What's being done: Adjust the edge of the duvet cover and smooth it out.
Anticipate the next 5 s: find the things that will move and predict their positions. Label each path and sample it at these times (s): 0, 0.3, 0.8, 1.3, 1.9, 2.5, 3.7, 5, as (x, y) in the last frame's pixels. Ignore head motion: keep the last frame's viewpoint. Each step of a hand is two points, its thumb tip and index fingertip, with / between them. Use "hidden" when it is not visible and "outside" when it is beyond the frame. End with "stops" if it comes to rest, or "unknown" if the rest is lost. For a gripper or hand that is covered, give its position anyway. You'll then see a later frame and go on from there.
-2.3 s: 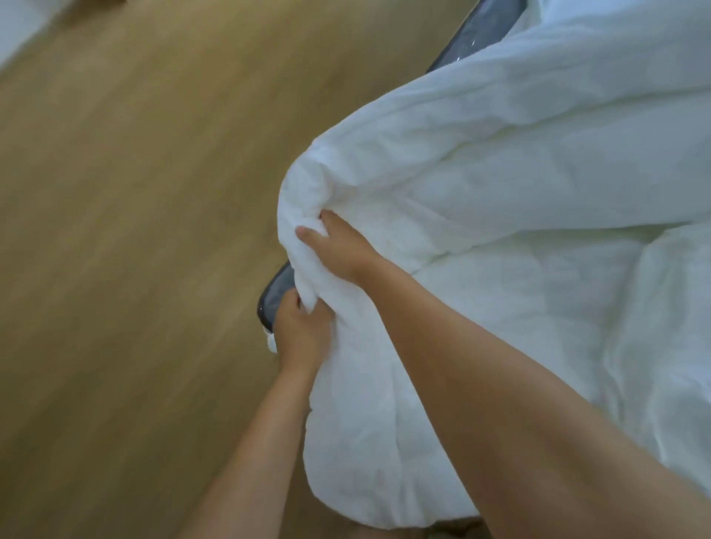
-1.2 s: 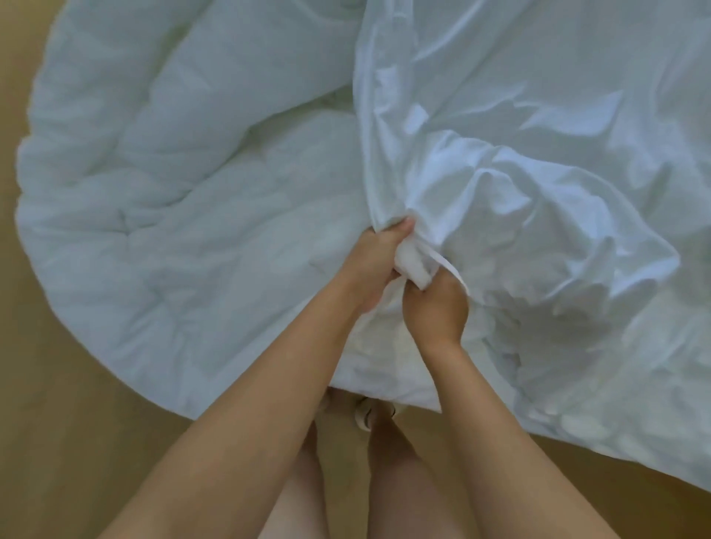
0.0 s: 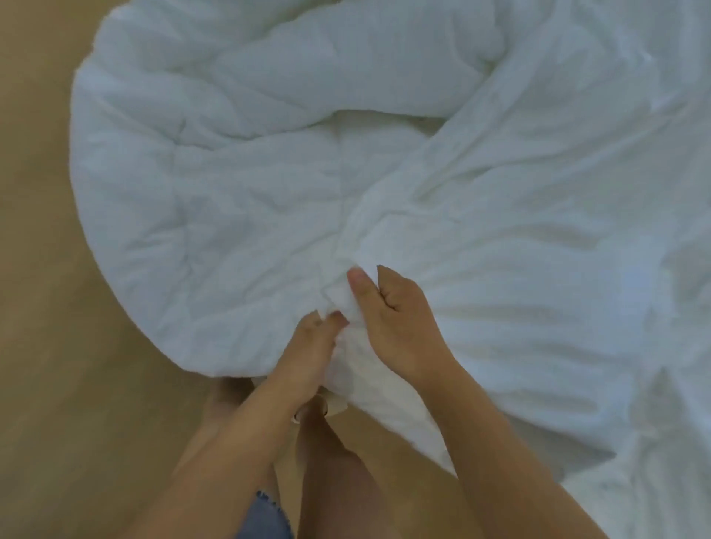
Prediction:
white duvet cover: (533, 256) (489, 257) (466, 274) (456, 269) (472, 252) (451, 248) (567, 288) (709, 395)
left hand: (341, 315)/(356, 327) (311, 306)/(305, 297) (290, 247)/(322, 270) (318, 273)/(331, 289) (308, 270)/(332, 282) (239, 257)/(262, 253) (404, 317)/(402, 299) (558, 422)/(529, 384)
right hand: (355, 263)/(381, 301) (465, 256)/(446, 288) (330, 310)/(353, 271) (352, 278)/(391, 223) (422, 238)/(435, 248) (399, 248)/(397, 255) (484, 348)/(531, 336) (549, 428)/(546, 434)

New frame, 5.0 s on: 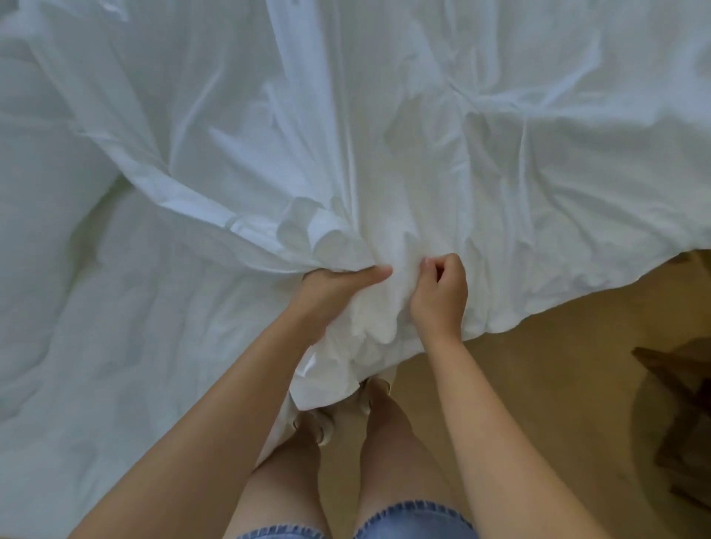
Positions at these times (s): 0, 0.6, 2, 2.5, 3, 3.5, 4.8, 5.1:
white duvet cover: (400, 156) (386, 161) (300, 227) (247, 238) (182, 268) (224, 267) (229, 269) (228, 271)
left hand: (396, 269)/(376, 257) (328, 269)/(327, 266) (193, 352)/(215, 340) (182, 400)/(190, 371) (55, 413)/(73, 398) (207, 409)/(217, 398) (158, 441)/(181, 421) (165, 449)/(167, 447)
right hand: (430, 259)/(426, 270) (330, 288)/(320, 296) (201, 390)/(198, 347) (222, 326)/(230, 331) (154, 358)/(162, 345) (224, 406)/(199, 363) (218, 409)/(181, 374) (225, 372)/(196, 366)

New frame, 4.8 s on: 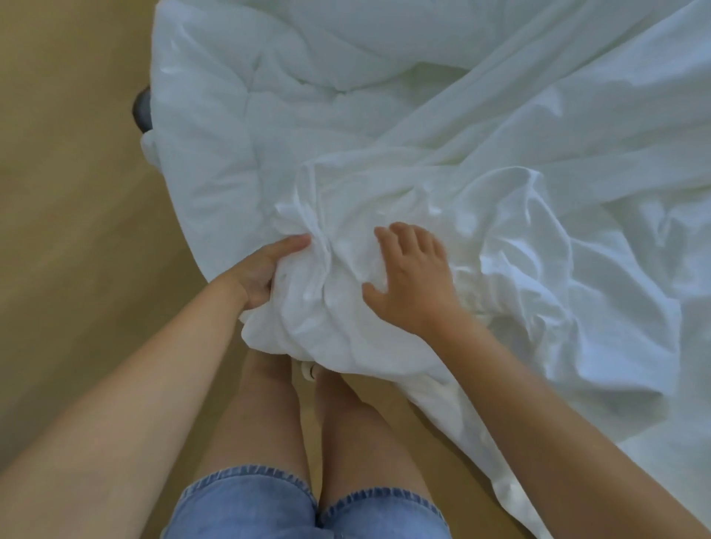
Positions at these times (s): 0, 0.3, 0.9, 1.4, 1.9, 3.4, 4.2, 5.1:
white duvet cover: (522, 244) (497, 234) (484, 232) (494, 225) (496, 241) (466, 254) (455, 269) (473, 265)
left hand: (314, 241)/(322, 245) (293, 242)/(287, 240) (266, 224)/(276, 220) (336, 290)/(333, 288) (315, 327)/(302, 334) (322, 330)/(308, 372) (307, 321)/(295, 353) (269, 316)/(283, 336)
right hand: (366, 283)/(380, 232) (374, 261)/(365, 230) (535, 192)/(527, 187) (324, 284)/(296, 235) (335, 338)/(345, 318) (292, 322)/(310, 342) (312, 299)/(313, 302) (297, 325)/(282, 351)

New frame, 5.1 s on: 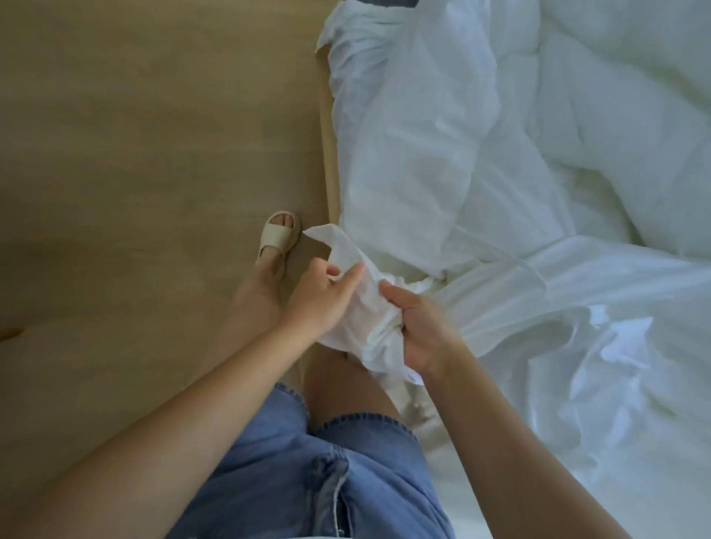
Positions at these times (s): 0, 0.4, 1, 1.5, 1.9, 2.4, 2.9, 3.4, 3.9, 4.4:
white duvet cover: (567, 367) (558, 369) (564, 361) (557, 351) (553, 358) (555, 365) (554, 367) (541, 360) stops
left hand: (362, 262)/(346, 280) (370, 318)/(354, 340) (378, 305)/(366, 333) (374, 298)/(340, 328) (368, 299)/(346, 322) (355, 326)/(347, 334) (367, 281)/(357, 306) (342, 307)/(320, 331) (346, 338)/(325, 360) (344, 326)/(339, 278)
right hand: (377, 286)/(347, 295) (358, 274)/(335, 299) (348, 280)/(352, 307) (370, 263)/(354, 284) (357, 277)/(345, 296) (365, 280)/(356, 293) (365, 279)/(349, 290) (334, 297)/(330, 318) (344, 288)/(336, 306) (350, 325)/(351, 330)

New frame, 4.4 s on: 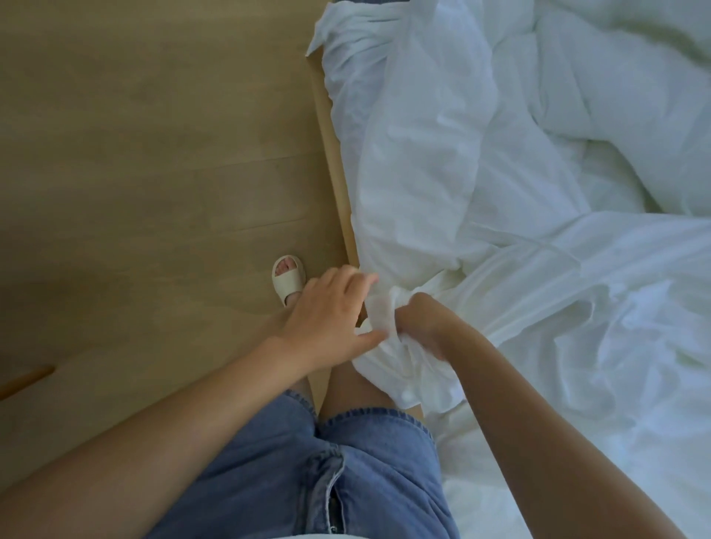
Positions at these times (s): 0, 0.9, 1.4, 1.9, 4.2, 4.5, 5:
white duvet cover: (578, 333) (656, 353) (654, 332) (658, 348) (581, 400) (589, 395) (540, 359)
left hand: (389, 327)/(375, 281) (490, 308)/(490, 306) (544, 266)/(539, 270) (566, 310)/(561, 317) (404, 330)/(425, 337) (448, 325)/(449, 347) (419, 277)/(423, 296)
right hand: (390, 324)/(393, 329) (511, 304)/(532, 267) (582, 266)/(638, 280) (547, 304)/(546, 301) (505, 340)/(512, 362) (492, 356)/(503, 348) (426, 352)/(428, 355)

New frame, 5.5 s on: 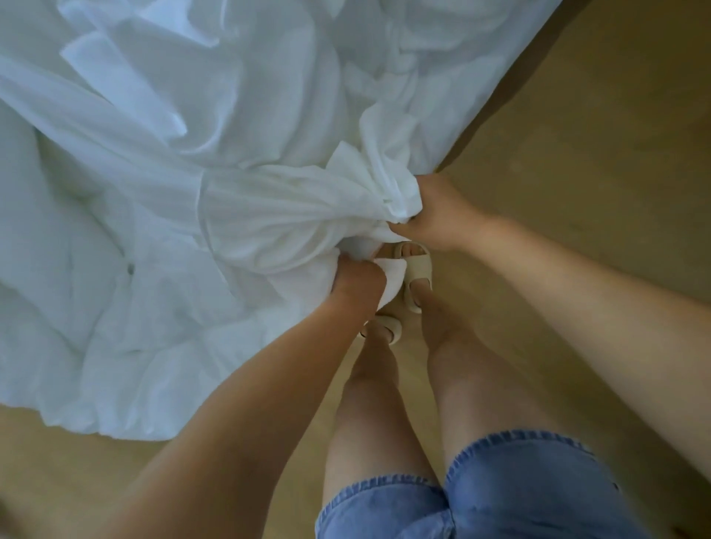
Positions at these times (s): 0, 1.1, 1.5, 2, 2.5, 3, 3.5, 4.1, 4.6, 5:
white duvet cover: (278, 122) (145, 121) (180, 116) (128, 123) (195, 99) (209, 98) (170, 110) outside (62, 62) (164, 240)
left hand: (370, 287)/(363, 257) (265, 339)/(245, 285) (245, 279)/(257, 304) (214, 257)/(237, 250) (255, 261)/(252, 262) (259, 268)/(264, 273) (211, 295)/(218, 285) (97, 362)/(134, 361) (96, 345)/(131, 358) (187, 399)/(210, 397)
right hand: (388, 214)/(401, 218) (231, 270)/(214, 281) (238, 264)/(250, 237) (107, 331)/(202, 242) (293, 273)/(281, 264) (314, 285)/(282, 269) (258, 309)/(270, 306) unknown

